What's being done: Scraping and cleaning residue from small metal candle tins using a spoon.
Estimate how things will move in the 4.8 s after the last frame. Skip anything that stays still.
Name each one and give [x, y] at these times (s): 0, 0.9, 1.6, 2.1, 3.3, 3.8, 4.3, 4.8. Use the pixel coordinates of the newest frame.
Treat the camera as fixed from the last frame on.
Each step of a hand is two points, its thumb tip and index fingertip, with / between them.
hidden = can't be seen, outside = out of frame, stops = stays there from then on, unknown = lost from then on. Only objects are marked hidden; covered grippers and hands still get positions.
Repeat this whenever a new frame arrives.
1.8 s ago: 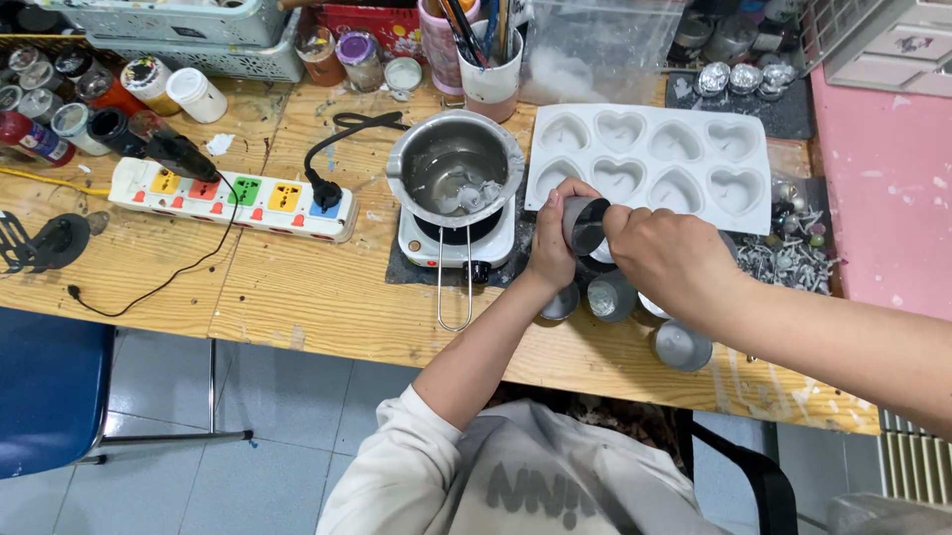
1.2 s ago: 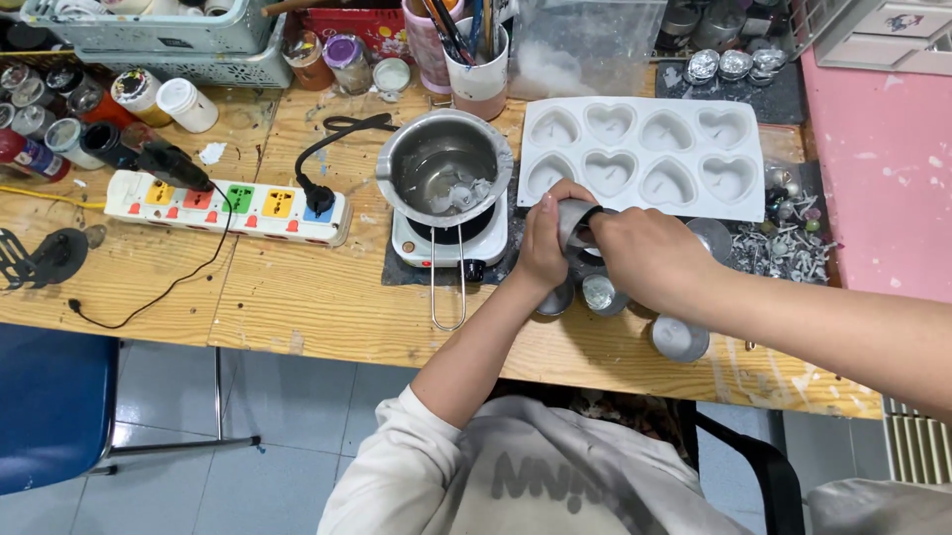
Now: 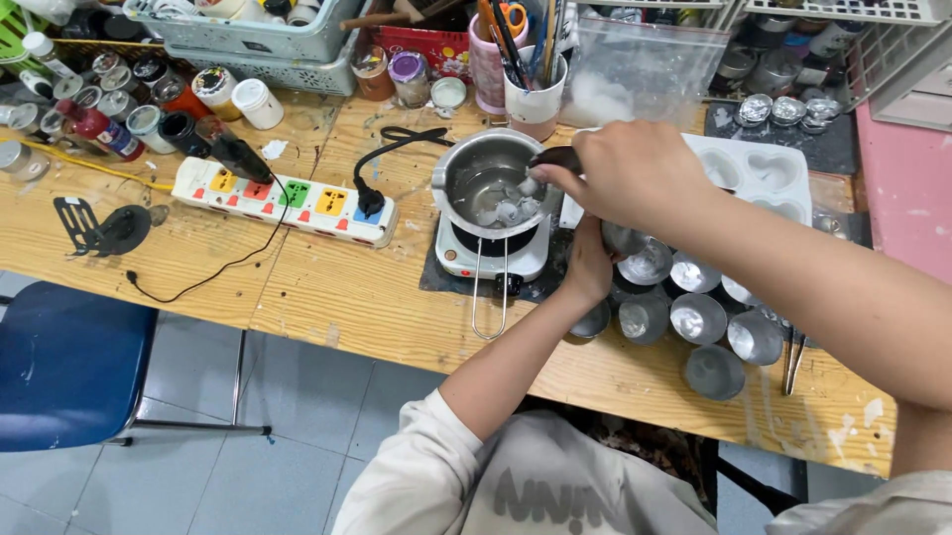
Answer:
metal spoon: [562, 160] [646, 205] [635, 224] [655, 228] [631, 226] [612, 236] [617, 247] [618, 255]
left hand: [590, 207]/[622, 198] [582, 213]/[623, 201] [594, 212]/[624, 225] [605, 211]/[638, 234] [584, 217]/[619, 206] [576, 231]/[603, 204] [595, 210]/[629, 227] [629, 220]/[643, 253]
right hand: [541, 180]/[598, 169] [690, 232]/[690, 223] [674, 241]/[670, 232] [663, 243]/[690, 244] [665, 249]/[668, 244] [655, 254]/[656, 250] [655, 259]/[657, 259] [656, 272]/[658, 267]

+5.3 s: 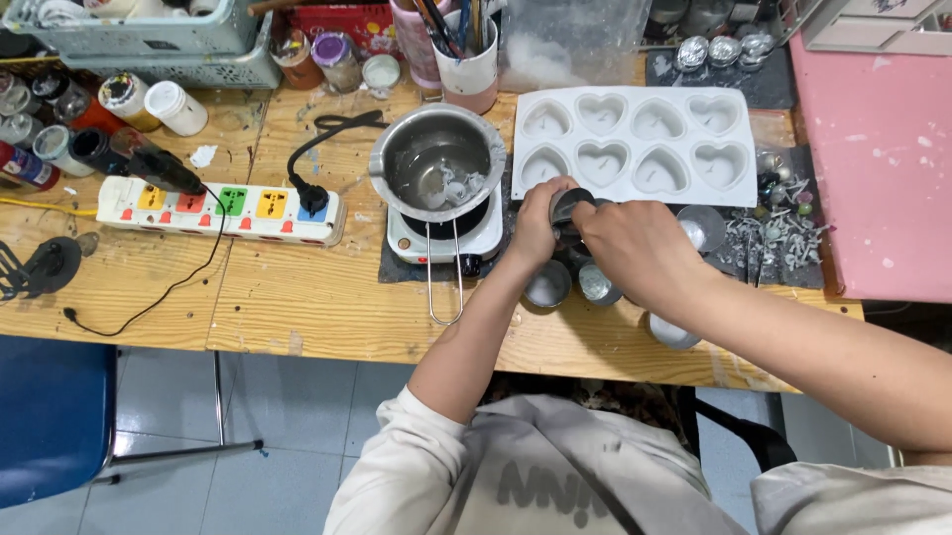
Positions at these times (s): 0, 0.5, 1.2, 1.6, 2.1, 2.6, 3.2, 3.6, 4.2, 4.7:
small metal candle tin: [571, 211] [579, 209] [583, 205] [572, 203] [562, 202] [560, 195] [561, 195] [561, 212] [582, 230] [580, 216]
metal spoon: [567, 217] [587, 204] [459, 116] [490, 118] [587, 198] [572, 191] [571, 195] [567, 207] [577, 230] [574, 225]
left hand: [556, 177]/[579, 202] [544, 174]/[567, 185] [544, 171]/[577, 195] [547, 178]/[572, 184] [529, 176]/[571, 180] [524, 187]/[561, 169] [514, 189]/[563, 164] [522, 187]/[572, 186] [563, 176]/[592, 209] [555, 172]/[586, 213]
right hand: [603, 230]/[603, 226] [576, 213]/[596, 234] [440, 159]/[460, 109] [494, 125]/[527, 120] [634, 209]/[635, 206] [618, 209]/[612, 198] [612, 214]/[613, 210] [609, 228]/[608, 218] [613, 242]/[614, 236] [609, 242]/[611, 237]

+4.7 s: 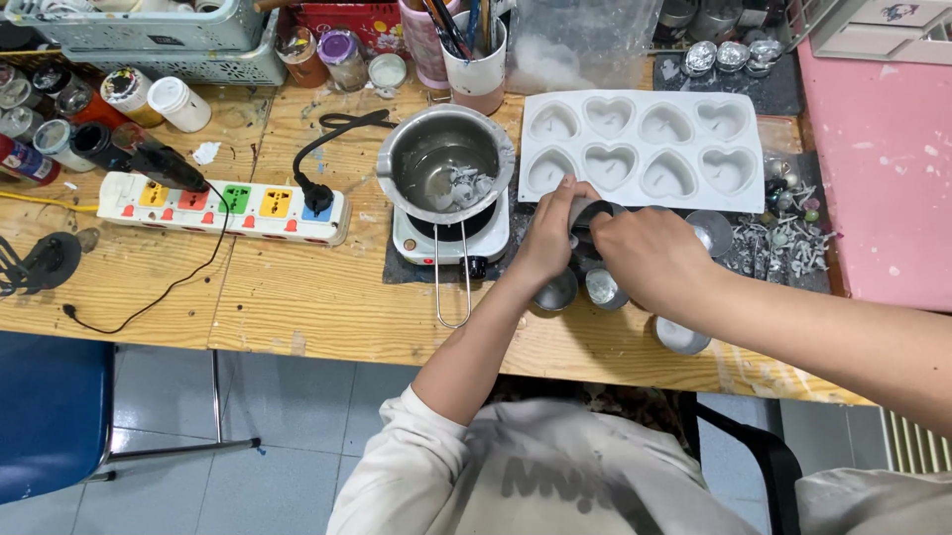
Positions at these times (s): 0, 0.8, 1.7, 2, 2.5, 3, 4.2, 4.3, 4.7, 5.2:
small metal candle tin: [591, 220] [576, 200] [582, 200] [586, 204] [585, 205] [587, 210] [575, 197] [575, 199] stops
metal spoon: [585, 229] [649, 234] [472, 129] [461, 136] [490, 131] [489, 130] [604, 183] [608, 181] [597, 197] [601, 208]
left hand: [566, 176]/[596, 217] [537, 173]/[578, 188] [550, 172]/[594, 208] [555, 174]/[597, 206] [554, 172]/[598, 202] [551, 174]/[598, 195] [540, 172]/[586, 176] [542, 175]/[586, 175] [540, 176]/[591, 186] [538, 193]/[585, 175]
right hand: [620, 247]/[622, 241] [584, 210]/[604, 242] [464, 140]/[479, 127] [454, 153]/[459, 111] [465, 161]/[510, 111] [470, 159]/[526, 119] [656, 196]/[652, 189] [655, 199]/[654, 192] [644, 212]/[642, 208] [650, 229]/[649, 222]

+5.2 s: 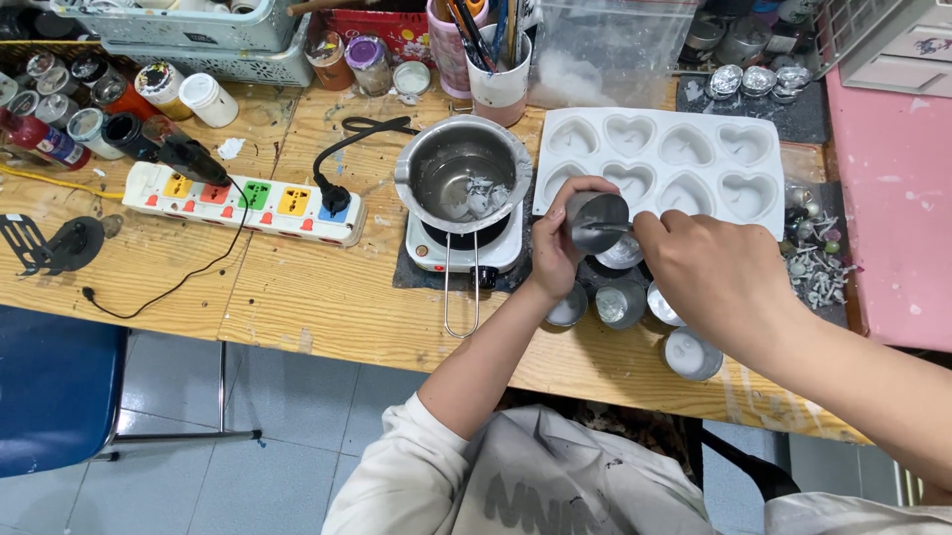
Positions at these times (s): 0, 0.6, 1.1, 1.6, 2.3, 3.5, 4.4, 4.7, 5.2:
small metal candle tin: [597, 221] [592, 218] [594, 226] [596, 236] [600, 249] [614, 240] [596, 229] [586, 223] [600, 209]
metal spoon: [620, 227] [613, 216] [616, 231] [608, 236] [597, 245] [621, 246] [511, 141] [571, 149] [638, 208]
left hand: [557, 208]/[604, 192] [551, 199]/[601, 180] [554, 214]/[604, 195] [561, 206]/[609, 212] [586, 207]/[615, 234] [598, 208]/[614, 223] [566, 192]/[604, 207] [553, 188]/[612, 202] [556, 193]/[596, 183]
right hand: [669, 252]/[668, 244] [664, 235]/[650, 214] [675, 252]/[666, 242] [646, 265]/[648, 257] [633, 266]/[639, 266] [617, 255]/[625, 263] [497, 169]/[521, 130] [579, 152]/[601, 148] [681, 229]/[683, 223]

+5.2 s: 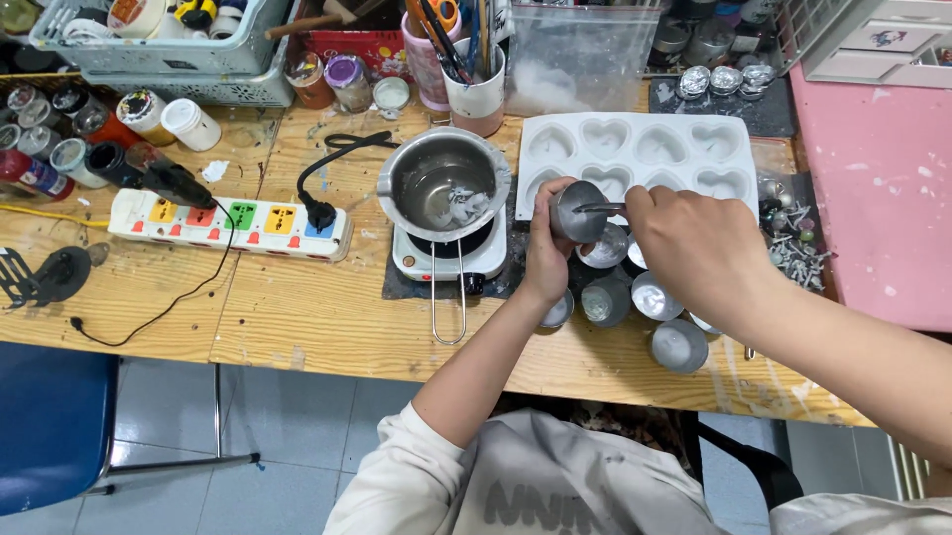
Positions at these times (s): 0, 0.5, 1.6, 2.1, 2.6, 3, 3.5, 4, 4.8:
small metal candle tin: [579, 211] [581, 229] [567, 235] [573, 239] [571, 238] [578, 244] [590, 244] [577, 231] [573, 217]
metal spoon: [613, 208] [596, 224] [585, 233] [584, 238] [570, 245] [576, 253] [664, 288] [519, 168] [601, 205]
left hand: [535, 198]/[573, 186] [540, 190]/[595, 211] [535, 221]/[569, 211] [548, 197]/[583, 218] [546, 195]/[582, 220] [569, 202]/[592, 235] [562, 210]/[587, 224] [534, 196]/[580, 203] [533, 196]/[578, 194]
right hand: [655, 226]/[657, 220] [649, 239]/[636, 215] [617, 257]/[619, 251] [613, 262]/[618, 262] [601, 265]/[605, 263] [611, 275]/[614, 275] [593, 259]/[615, 283] [518, 178]/[538, 183] [648, 221]/[649, 218]

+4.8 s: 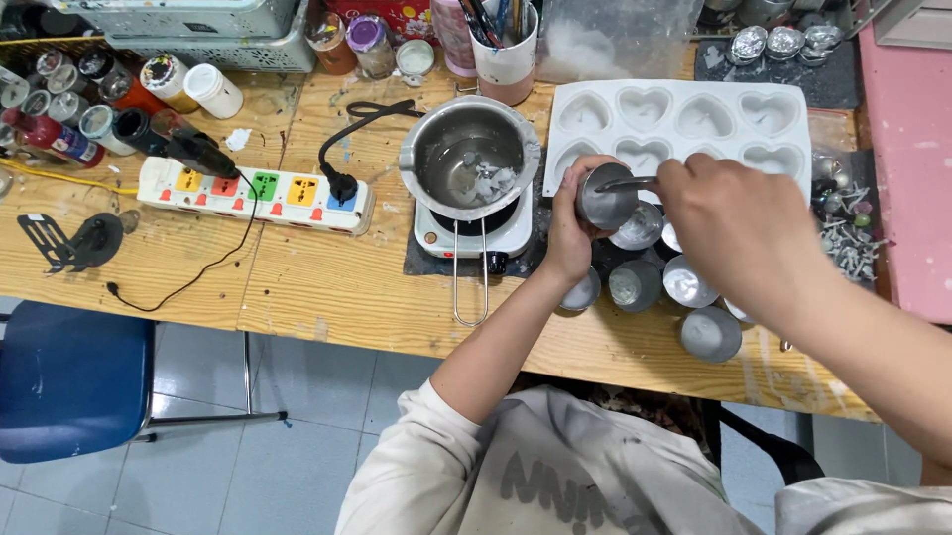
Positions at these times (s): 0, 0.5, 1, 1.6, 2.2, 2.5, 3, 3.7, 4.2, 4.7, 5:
small metal candle tin: [607, 195] [605, 217] [619, 225] [590, 212] [609, 206] [616, 195] [640, 225] [600, 221] [573, 218] stops
metal spoon: [640, 183] [628, 194] [643, 201] [623, 214] [666, 189] [671, 190] [740, 177] [721, 195] [761, 194] [751, 166] [753, 165]
small wax-covered wick piece: hidden hidden hidden hidden [621, 196] [642, 198] [711, 182] [669, 200] [689, 183] [701, 192] [692, 192]
left hand: [565, 172]/[614, 170] [587, 187]/[615, 200] [613, 188]/[631, 211] [590, 175]/[620, 203] [592, 170]/[616, 198] [593, 165]/[629, 183] [664, 257]/[668, 187] [678, 210]/[676, 189] [691, 193]/[691, 168] [689, 200]/[698, 181] [687, 205]/[693, 177]
right hand: [691, 202]/[692, 198] [666, 216]/[669, 215] [648, 215]/[676, 218] [625, 220]/[662, 221] [654, 201]/[686, 214] [664, 200]/[683, 221] [731, 186]/[723, 219] [732, 201]/[730, 200] [742, 199]/[768, 163] [719, 195]/[733, 180] [715, 194]/[727, 181]

